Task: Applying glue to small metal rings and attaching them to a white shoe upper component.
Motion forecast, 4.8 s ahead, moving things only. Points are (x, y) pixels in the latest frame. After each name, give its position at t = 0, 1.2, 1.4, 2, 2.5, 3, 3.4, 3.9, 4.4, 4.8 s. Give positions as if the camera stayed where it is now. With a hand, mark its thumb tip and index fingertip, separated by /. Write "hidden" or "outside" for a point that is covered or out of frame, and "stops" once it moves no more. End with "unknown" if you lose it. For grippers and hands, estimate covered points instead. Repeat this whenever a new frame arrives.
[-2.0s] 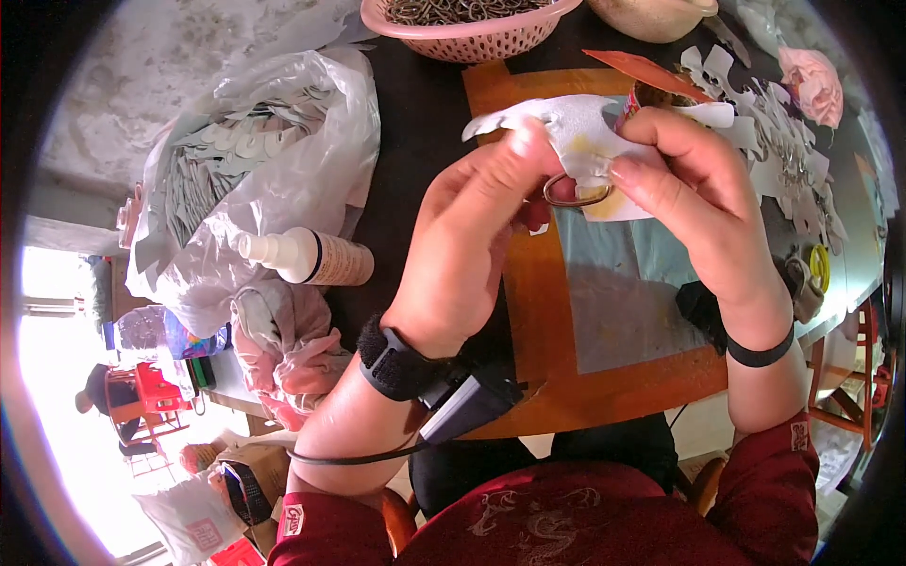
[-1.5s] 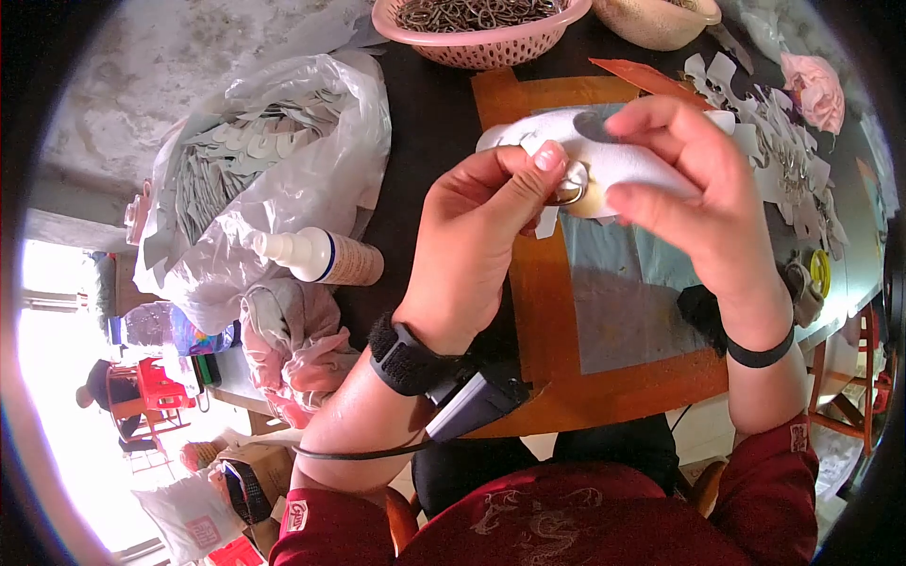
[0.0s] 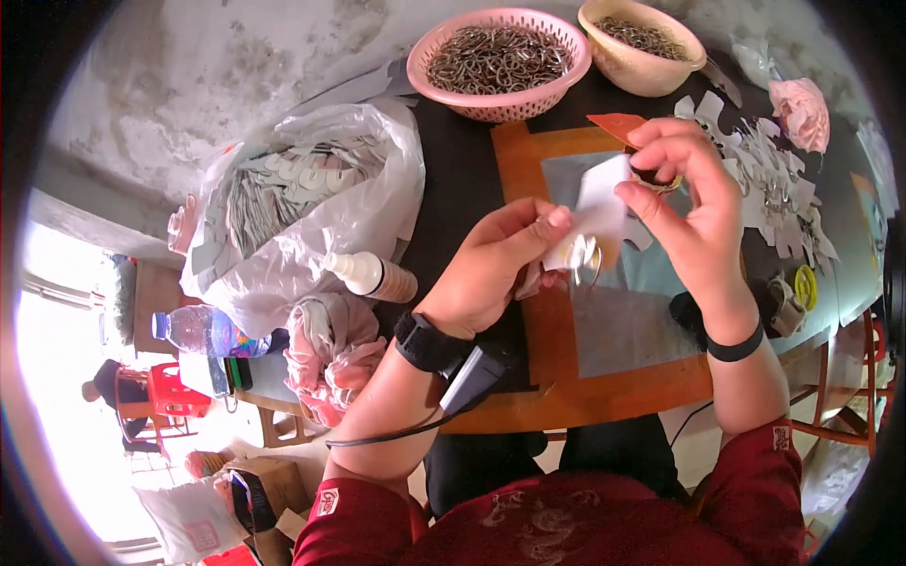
white shoe upper piece with metal ring: (587, 238) (559, 217) (563, 217) (569, 235) (566, 250) (563, 259) (551, 246) (562, 242) (566, 246) (573, 244)
left hand: (563, 214)/(568, 234) (565, 231)/(579, 231) (573, 241)/(579, 240) (585, 259)/(579, 257) (571, 267)/(570, 268) (576, 243)/(583, 259) (557, 219)/(568, 241) (578, 251)/(576, 252) (584, 266)/(586, 256) (585, 264)/(577, 264)
right hand: (624, 192)/(640, 167) (597, 224)/(612, 214) (599, 223)/(605, 216) (596, 231)/(614, 223) (602, 242)/(606, 249) (594, 243)/(603, 243) (591, 247)/(604, 231) (601, 228)/(615, 220) (603, 236)/(625, 213) (609, 231)/(624, 202)

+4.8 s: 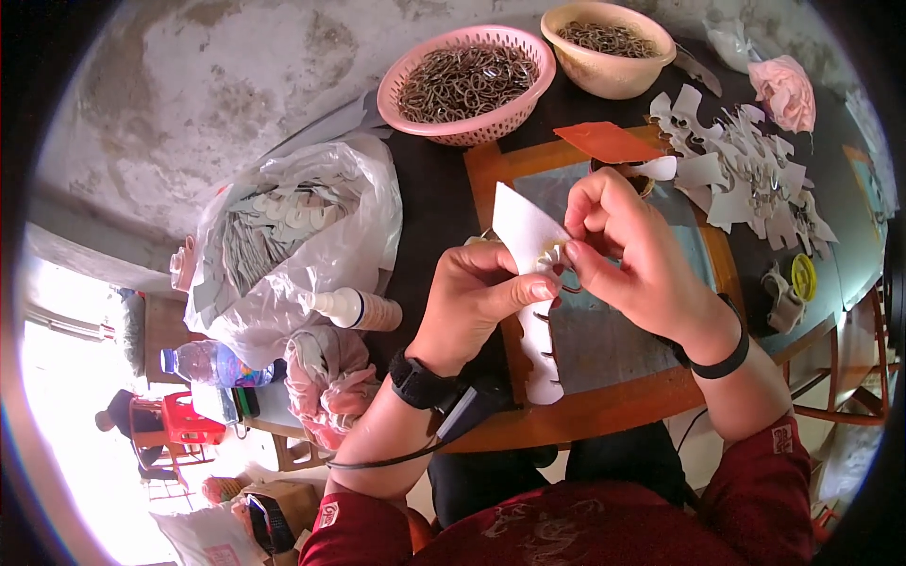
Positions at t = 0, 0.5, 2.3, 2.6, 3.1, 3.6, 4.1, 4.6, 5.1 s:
white shoe upper piece with metal ring: (535, 266) (545, 263) (568, 263) (575, 256) (564, 272) (578, 262) (563, 266) (560, 263) (548, 256)
left hand: (548, 285)/(543, 284) (537, 282)/(514, 240) (562, 304)/(547, 265) (563, 297)/(543, 277) (544, 303)/(522, 298) (540, 267)/(545, 202) (563, 290)/(568, 287) (545, 257)/(575, 268) (528, 246)/(559, 273)
right hand: (572, 249)/(583, 219) (581, 255)/(589, 221) (599, 262)/(621, 232) (598, 260)/(620, 228) (595, 280)/(628, 253) (602, 261)/(638, 232) (595, 269)/(625, 239) (588, 265)/(609, 229) (612, 244)/(595, 228)

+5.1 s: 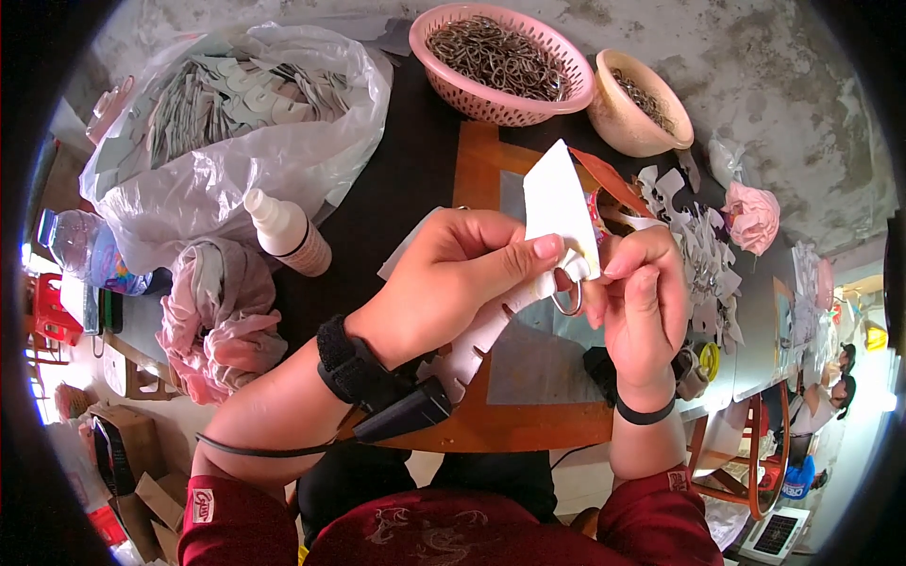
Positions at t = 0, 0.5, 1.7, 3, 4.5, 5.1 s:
white shoe upper piece with metal ring: (563, 263) (558, 250) (559, 273) (542, 246) (555, 282) (578, 269)
left hand: (553, 245)/(560, 283) (548, 255)/(522, 275) (562, 284)/(543, 287) (551, 261)/(542, 248) (558, 299)/(558, 279) (553, 299)/(552, 269)
right hand: (640, 278)/(615, 257) (575, 267)/(594, 255) (589, 267)/(617, 238) (578, 261)/(591, 265) (576, 290)/(609, 271) (582, 286)/(614, 267)

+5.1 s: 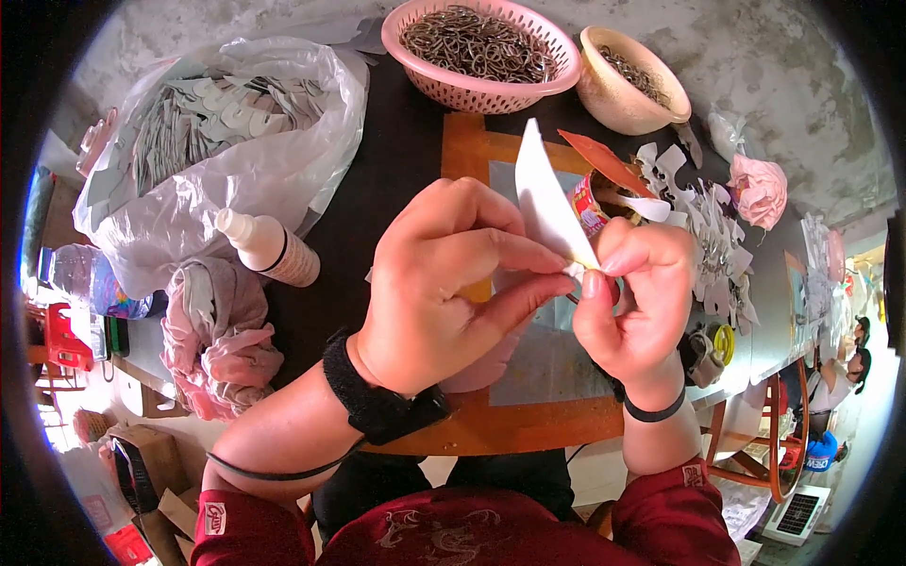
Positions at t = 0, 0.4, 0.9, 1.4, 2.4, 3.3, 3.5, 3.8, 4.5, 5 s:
white shoe upper piece with metal ring: (572, 260) (565, 275) (550, 293) (551, 300) (550, 316) (548, 292) (559, 274) (561, 272) (581, 252) (579, 233)
left hand: (548, 293)/(543, 262) (533, 295)/(531, 272) (521, 308)/(509, 292) (518, 326)/(513, 290) (520, 340)/(517, 322) (386, 215)/(424, 164) (322, 296)/(435, 179) (585, 385)/(580, 214) (607, 272)/(593, 213) (547, 261)/(567, 207)
right hand: (579, 277)/(610, 255) (569, 289)/(593, 267) (557, 297)/(574, 274) (575, 306)/(602, 264) (558, 326)/(594, 290) (591, 298)/(618, 254) (595, 263)/(621, 231) (604, 253)/(627, 223) (620, 247)/(641, 219) (605, 251)/(629, 221)

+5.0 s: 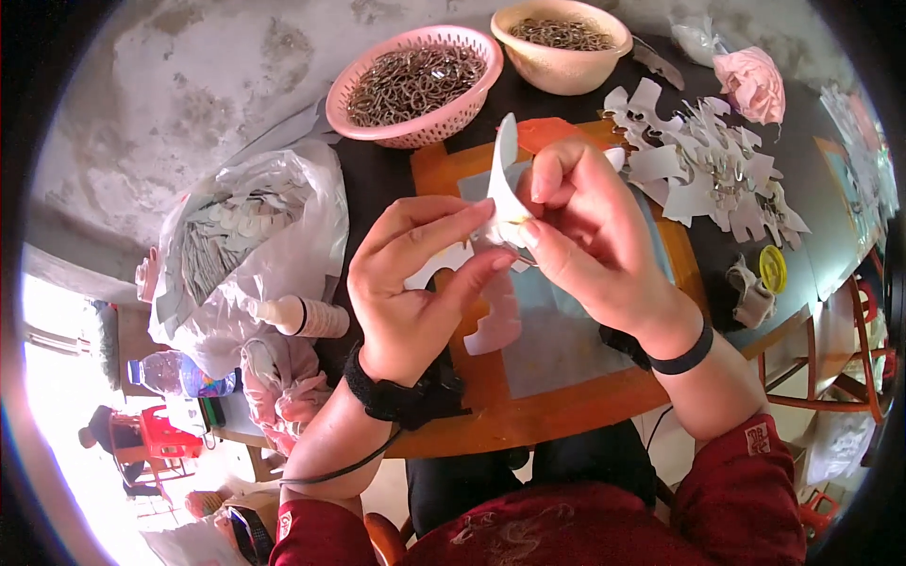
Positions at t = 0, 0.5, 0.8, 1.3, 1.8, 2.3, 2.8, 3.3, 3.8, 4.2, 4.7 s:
white shoe upper piece with metal ring: (504, 229) (502, 253) (507, 277) (511, 263) (501, 264) (506, 238) (527, 242) (525, 241) (480, 259) (496, 262) (495, 270)
left hand: (499, 261)/(485, 211) (496, 278)/(483, 245) (495, 294)/(477, 279) (498, 273)/(490, 265) (492, 261)/(473, 225) (504, 257)/(477, 221) (508, 250)/(480, 226) (511, 238)/(521, 242) (458, 234)/(487, 229) (476, 244)/(509, 254) (486, 273)/(527, 293)
right hand: (529, 236)/(541, 199) (529, 247)/(533, 206) (525, 275)/(530, 233) (530, 264)/(542, 220) (532, 247)/(525, 212) (527, 238)/(534, 225) (557, 222)/(544, 222) (559, 224)/(546, 227) (528, 215)/(528, 271) (514, 245)/(520, 267) (515, 249)/(517, 280)

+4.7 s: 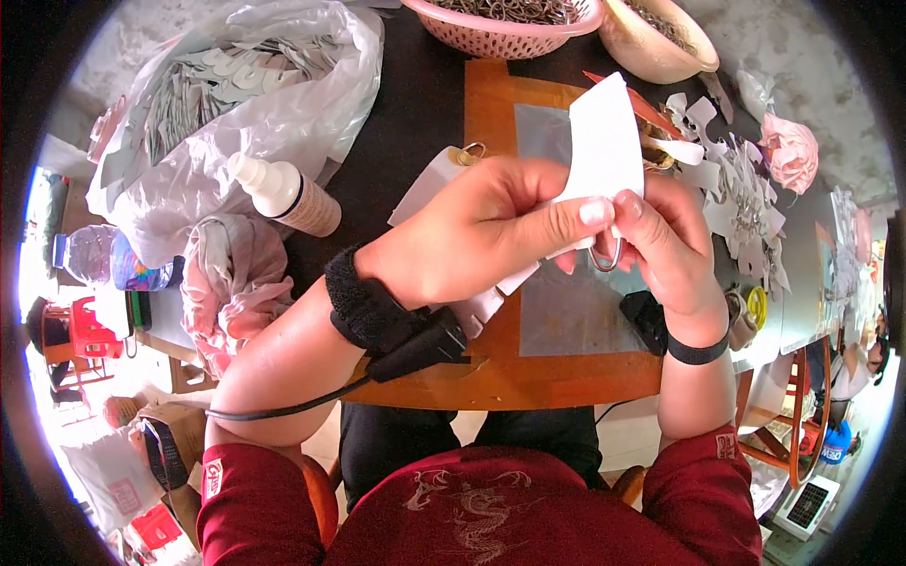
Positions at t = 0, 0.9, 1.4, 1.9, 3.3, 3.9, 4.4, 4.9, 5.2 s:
white shoe upper piece with metal ring: (592, 207) (595, 189) (579, 198) (576, 216) (577, 255) (602, 252) (593, 252) (587, 240) (585, 248)
left hand: (619, 205)/(615, 244) (600, 185)/(602, 221) (595, 213)/(610, 207) (593, 210)/(625, 244) (575, 279)/(566, 282) (601, 266)/(590, 281) (592, 285)/(568, 288) (564, 157)/(560, 227) (584, 237)/(554, 255)
right hand: (623, 193)/(593, 226) (623, 221)/(609, 264) (611, 228)/(602, 269) (626, 260)/(615, 307) (611, 244)/(591, 278) (683, 228)/(620, 273) (628, 242)/(594, 258) (614, 223)/(591, 234) (603, 232)/(581, 242)

